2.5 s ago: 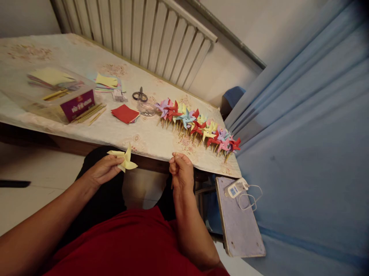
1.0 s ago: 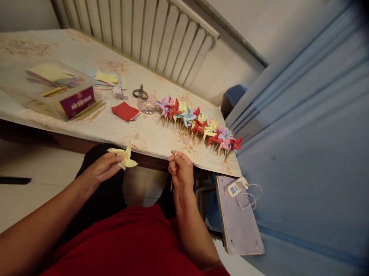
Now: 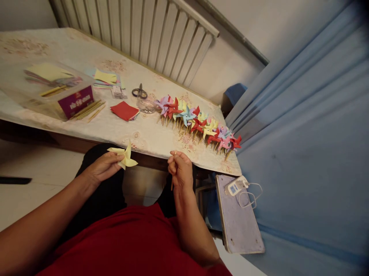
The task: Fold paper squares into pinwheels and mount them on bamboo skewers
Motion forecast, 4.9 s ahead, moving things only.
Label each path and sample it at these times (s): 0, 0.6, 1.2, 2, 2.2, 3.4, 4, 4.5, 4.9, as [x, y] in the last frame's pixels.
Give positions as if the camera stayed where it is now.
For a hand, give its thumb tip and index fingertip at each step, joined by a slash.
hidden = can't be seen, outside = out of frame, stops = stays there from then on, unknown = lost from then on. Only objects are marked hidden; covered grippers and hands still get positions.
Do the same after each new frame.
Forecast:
yellow paper pinwheel: [126, 157] [126, 158] [125, 157] [125, 157] [125, 157] [125, 157] [129, 158] [150, 160] [151, 162]
thin bamboo skewer: [173, 170] [173, 171] [173, 171] [175, 171] [175, 171] [174, 170] [173, 170] [164, 173] [159, 175]
left hand: [126, 158]/[127, 154] [127, 158]/[126, 155] [125, 157]/[125, 153] [126, 158]/[126, 153] [126, 158]/[126, 153] [126, 158]/[126, 153] [131, 158]/[132, 154] [150, 158]/[146, 156] [152, 161]/[148, 160]
right hand: [174, 155]/[172, 153] [173, 156]/[172, 153] [173, 156]/[172, 153] [174, 156]/[173, 153] [175, 156]/[174, 153] [175, 157]/[175, 151] [172, 157]/[173, 154] [162, 160]/[164, 158] [156, 162]/[159, 160]

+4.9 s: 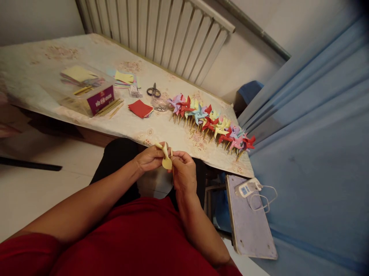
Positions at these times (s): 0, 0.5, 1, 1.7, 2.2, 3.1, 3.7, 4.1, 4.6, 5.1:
yellow paper pinwheel: [165, 156] [162, 156] [162, 156] [162, 156] [162, 156] [164, 156] [165, 156] [168, 155] [169, 153] [166, 147]
thin bamboo skewer: [173, 168] [169, 168] [169, 168] [169, 168] [169, 169] hidden hidden hidden hidden [167, 161]
left hand: [167, 155]/[163, 154] [166, 155]/[164, 154] [166, 155]/[163, 154] [165, 155]/[162, 154] [166, 156]/[164, 154] [168, 154]/[163, 153] [167, 155]/[164, 153] [170, 155]/[169, 154] [171, 154]/[172, 158] [168, 147]/[166, 148]
right hand: [170, 156]/[173, 154] [167, 158]/[169, 156] [166, 158]/[169, 156] [166, 157]/[169, 156] [166, 157]/[169, 156] [166, 157]/[168, 156] [166, 157]/[168, 157] [167, 157]/[171, 157] [167, 157]/[171, 157] [168, 165]/[168, 164]

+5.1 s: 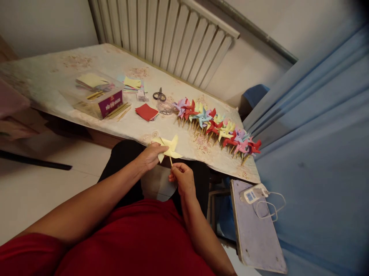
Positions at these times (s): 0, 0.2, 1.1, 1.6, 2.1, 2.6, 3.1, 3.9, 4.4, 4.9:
yellow paper pinwheel: [170, 149] [170, 148] [175, 148] [183, 154] [187, 155] [189, 155] [183, 155] [177, 148] [175, 146] [172, 147]
thin bamboo skewer: [171, 163] [171, 163] [176, 164] [183, 168] [187, 169] [188, 169] [183, 169] [177, 162] [175, 159] [173, 161]
left hand: [172, 149]/[170, 150] [172, 149]/[170, 149] [166, 141]/[169, 148] [157, 160]/[155, 160] [158, 157]/[157, 156] [156, 156]/[155, 155] [155, 157]/[155, 157] [167, 157]/[168, 155] [169, 154]/[169, 155] [168, 158]/[169, 157]
right hand: [172, 167]/[172, 166] [172, 168]/[171, 169] [176, 171]/[175, 173] [182, 174]/[182, 175] [185, 176]/[185, 176] [186, 176]/[187, 176] [181, 175]/[182, 176] [175, 167]/[176, 168] [173, 164]/[174, 166] [172, 166]/[173, 167]

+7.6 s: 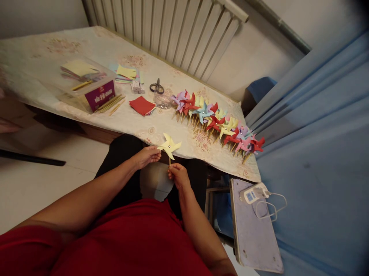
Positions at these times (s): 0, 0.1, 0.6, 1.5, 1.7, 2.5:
left hand: [163, 151]/[159, 152] [163, 152]/[160, 153] [172, 161]/[166, 163] [172, 157]/[168, 161] [171, 157]/[168, 161] [175, 163]/[171, 162]

